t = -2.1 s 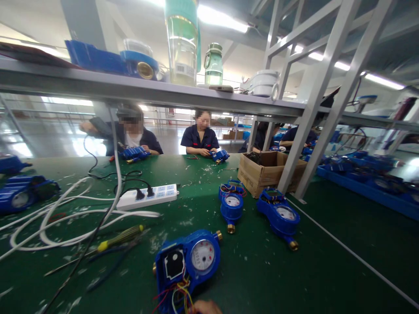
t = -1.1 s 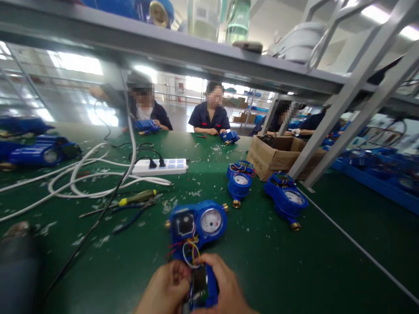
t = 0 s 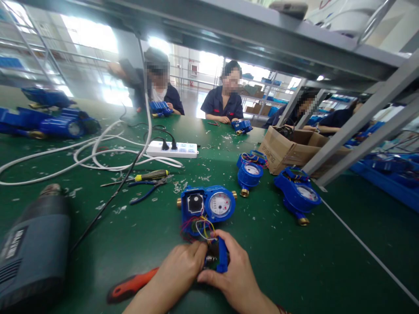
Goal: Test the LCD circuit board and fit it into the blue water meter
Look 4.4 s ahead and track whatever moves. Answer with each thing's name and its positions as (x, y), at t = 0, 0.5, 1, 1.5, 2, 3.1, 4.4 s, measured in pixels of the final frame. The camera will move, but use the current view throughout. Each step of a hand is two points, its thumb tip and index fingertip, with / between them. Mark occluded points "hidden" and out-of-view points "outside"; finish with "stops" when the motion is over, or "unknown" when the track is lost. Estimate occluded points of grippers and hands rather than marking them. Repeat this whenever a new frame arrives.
left hand: (201, 259)/(205, 258) (203, 261)/(207, 261) (207, 251)/(207, 255) (205, 245)/(206, 253) (201, 245)/(206, 249) (203, 263)/(211, 255) (203, 249)/(206, 252)
right hand: (198, 277)/(211, 234) (215, 246)/(218, 231) (213, 246)/(218, 231) (209, 257)/(218, 231) (220, 250)/(224, 228) (219, 276)/(221, 232) (212, 283)/(219, 234)

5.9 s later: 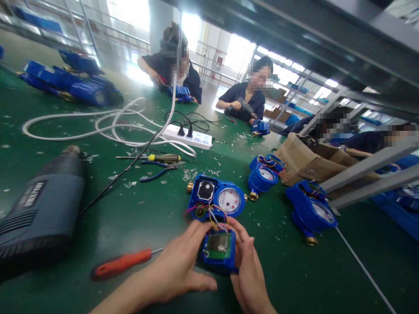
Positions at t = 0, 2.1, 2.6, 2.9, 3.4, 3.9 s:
LCD circuit board in blue housing: (219, 249) hidden (219, 254) (222, 259) (219, 258) (220, 249)
left hand: (212, 282)/(217, 231) (146, 214)/(158, 216) (218, 249)/(205, 244) (220, 257)/(204, 253) (216, 253)/(200, 250) (215, 259)/(200, 252)

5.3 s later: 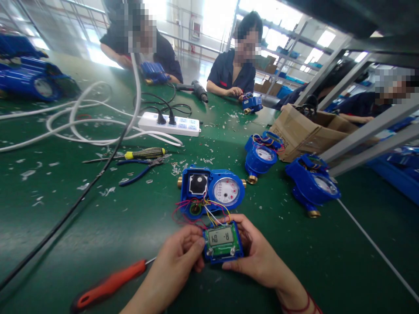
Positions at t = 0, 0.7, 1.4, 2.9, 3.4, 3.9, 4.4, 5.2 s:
LCD circuit board in blue housing: (222, 242) (210, 251) (206, 255) (219, 240) (213, 240) stops
left hand: (208, 236)/(205, 241) (195, 234)/(196, 243) (193, 237)/(190, 242) (185, 218)/(189, 242) (196, 225)/(197, 239) (194, 224)/(198, 217) (194, 224)/(199, 219) (195, 225)/(197, 226)
right hand: (226, 273)/(224, 221) (206, 286)/(210, 233) (200, 287)/(205, 233) (235, 240)/(221, 218) (222, 276)/(222, 216) (218, 273)/(222, 220) (216, 269)/(220, 219) (222, 267)/(215, 213)

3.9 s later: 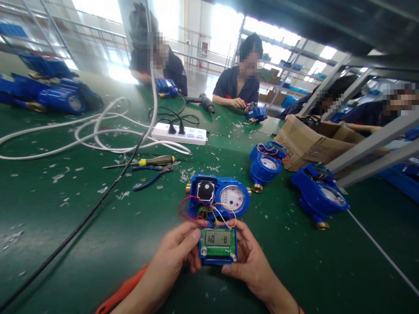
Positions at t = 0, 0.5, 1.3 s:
right hand: (224, 278)/(227, 226) (222, 274)/(226, 225) (228, 272)/(221, 220)

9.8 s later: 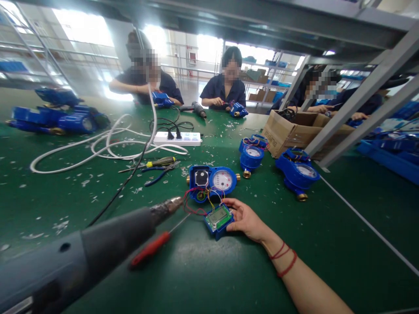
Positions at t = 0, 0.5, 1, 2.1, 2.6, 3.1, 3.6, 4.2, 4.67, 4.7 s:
LCD circuit board in blue housing: (219, 220) (218, 222) (215, 221) (211, 222) stops
right hand: (228, 233)/(224, 202) (227, 235)/(222, 203) (217, 240)/(223, 208) (210, 239)/(217, 210) (213, 241)/(213, 208) (215, 239)/(203, 209) (214, 236)/(204, 206) (217, 235)/(216, 205) stops

